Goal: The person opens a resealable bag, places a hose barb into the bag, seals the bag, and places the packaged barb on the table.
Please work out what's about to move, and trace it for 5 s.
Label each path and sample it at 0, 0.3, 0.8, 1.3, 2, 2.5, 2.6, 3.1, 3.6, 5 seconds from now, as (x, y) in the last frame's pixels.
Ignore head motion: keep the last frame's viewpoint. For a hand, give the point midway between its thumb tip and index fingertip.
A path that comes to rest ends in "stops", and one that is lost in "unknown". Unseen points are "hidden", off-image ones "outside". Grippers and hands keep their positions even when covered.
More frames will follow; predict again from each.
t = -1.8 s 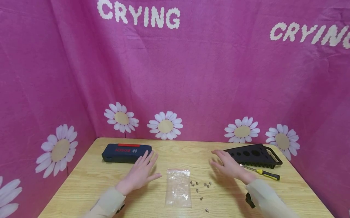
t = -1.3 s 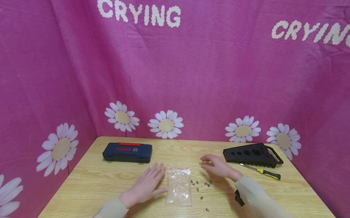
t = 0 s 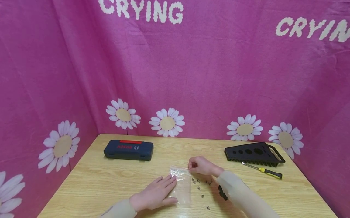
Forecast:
left hand: (180, 187) (180, 186) (180, 184) (180, 184) (177, 183) (178, 178) (179, 176) (183, 174) stops
right hand: (191, 167) (191, 167) (190, 169) (188, 170) (189, 176) (188, 177) (188, 177) (186, 177) stops

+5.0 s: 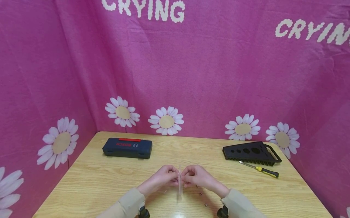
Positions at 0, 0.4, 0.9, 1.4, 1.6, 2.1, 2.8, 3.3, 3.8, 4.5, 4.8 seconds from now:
clear resealable plastic bag: (179, 185) (180, 184) (180, 184) (180, 184) (180, 184) (180, 183) (177, 179) stops
left hand: (181, 172) (182, 172) (183, 173) (183, 174) (182, 174) (178, 172) (174, 169) (179, 168) (182, 169) stops
right hand: (183, 175) (184, 174) (184, 173) (183, 175) (183, 174) (186, 172) (192, 170) stops

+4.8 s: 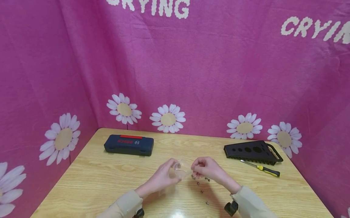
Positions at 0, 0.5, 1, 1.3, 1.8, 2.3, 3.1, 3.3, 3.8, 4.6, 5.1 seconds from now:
small metal hose barb: hidden hidden hidden (211, 177) (211, 177) (211, 177) (212, 177) (212, 177) (209, 175) (191, 167) hidden
right hand: (193, 166) (193, 166) (193, 166) (200, 163) (211, 169) (210, 173) (211, 174) (211, 175) (211, 171) (192, 163) (193, 161)

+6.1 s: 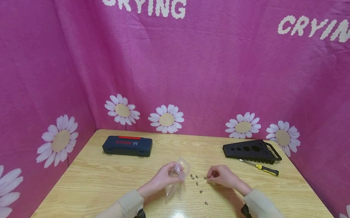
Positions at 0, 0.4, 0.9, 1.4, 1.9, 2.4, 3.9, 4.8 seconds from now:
small metal hose barb: (207, 180) (207, 180) (205, 169) (193, 162) (188, 161) hidden hidden hidden
small metal hose barb: (205, 177) (205, 177) (205, 177) (205, 177) (205, 177) (205, 177) (203, 174) (185, 167)
right hand: (208, 176) (209, 176) (207, 166) (194, 160) (190, 159) (203, 165) (205, 169) (188, 163)

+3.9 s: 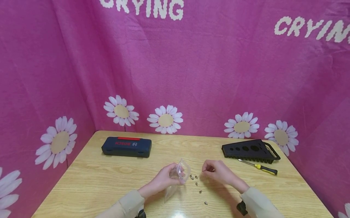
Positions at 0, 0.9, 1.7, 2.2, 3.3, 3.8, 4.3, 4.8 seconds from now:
small metal hose barb: (202, 174) (184, 167) hidden hidden hidden hidden hidden hidden
small metal hose barb: (206, 203) (206, 203) (206, 203) (205, 203) (201, 181) (190, 167) hidden hidden
right hand: (204, 169) (187, 163) (199, 173) (206, 196) (202, 178) (191, 164) (191, 161) (200, 169)

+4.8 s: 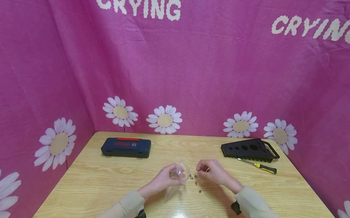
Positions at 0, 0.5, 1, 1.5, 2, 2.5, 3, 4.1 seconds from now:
small metal hose barb: (196, 176) (196, 177) (196, 177) (196, 166) (188, 164) hidden hidden hidden
right hand: (199, 169) (198, 174) (198, 173) (198, 163) (191, 162) (192, 161) (201, 180) (202, 186)

